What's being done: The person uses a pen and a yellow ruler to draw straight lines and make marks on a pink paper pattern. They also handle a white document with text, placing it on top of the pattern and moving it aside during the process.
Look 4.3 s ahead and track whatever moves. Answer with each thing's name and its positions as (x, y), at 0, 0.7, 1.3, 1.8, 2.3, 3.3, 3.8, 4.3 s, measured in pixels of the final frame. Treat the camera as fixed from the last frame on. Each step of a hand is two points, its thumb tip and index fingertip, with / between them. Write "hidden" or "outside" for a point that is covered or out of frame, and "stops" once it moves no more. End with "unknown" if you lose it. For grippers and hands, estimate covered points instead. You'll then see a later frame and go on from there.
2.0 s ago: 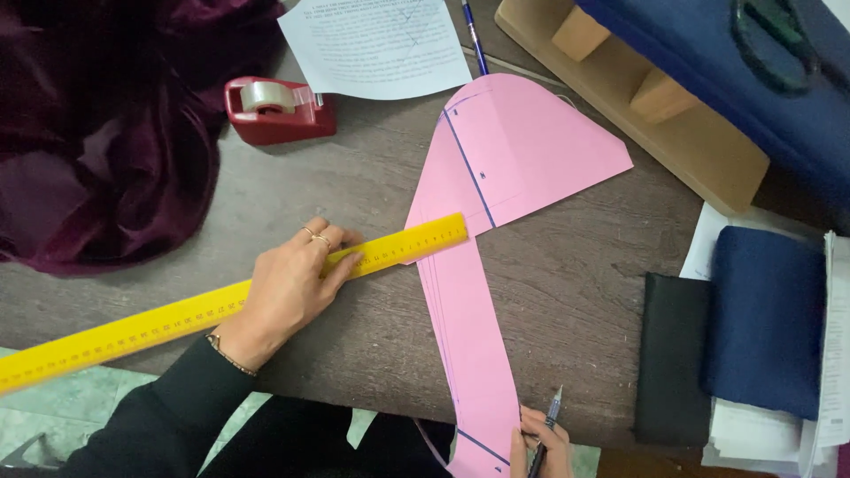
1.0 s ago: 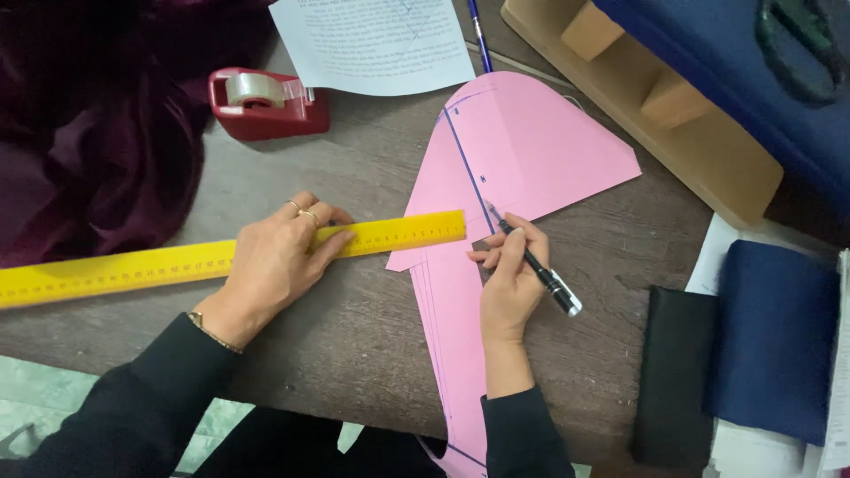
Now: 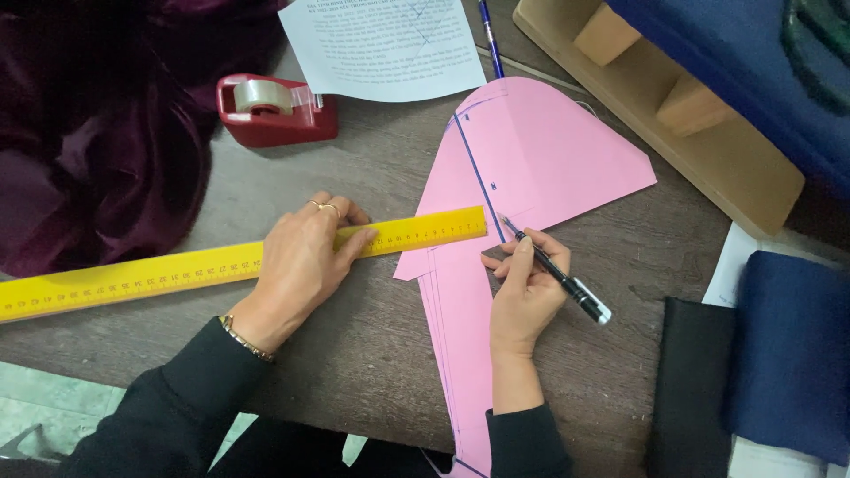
long yellow ruler: (227, 263) (234, 258) (237, 259) (238, 255) stops

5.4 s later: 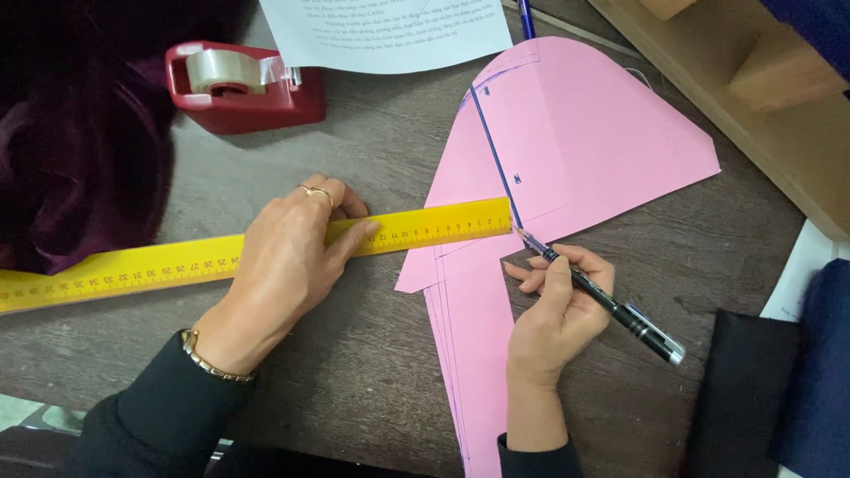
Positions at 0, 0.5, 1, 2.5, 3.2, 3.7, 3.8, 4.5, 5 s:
black pen: (598, 293) (598, 293) (598, 294) (596, 292) (591, 290) (596, 293) (597, 291) (643, 358) (551, 477)
pink paper pattern: (519, 211) (519, 211) (519, 211) (519, 211) (519, 211) (519, 211) (519, 211) (519, 211) (499, 223)
left hand: (368, 230)/(359, 221) (370, 230)/(359, 222) (370, 230)/(358, 222) (371, 230)/(360, 222) (368, 228)/(357, 221) (368, 229)/(359, 223) (372, 229)/(362, 220) (385, 231)/(372, 221) (374, 230)/(360, 226)
right hand: (563, 262)/(559, 254) (564, 262)/(558, 253) (563, 262)/(557, 253) (562, 259)/(556, 251) (557, 255)/(551, 248) (563, 261)/(554, 258) (566, 260)/(557, 255) (620, 320)/(604, 296) (515, 445)/(538, 432)

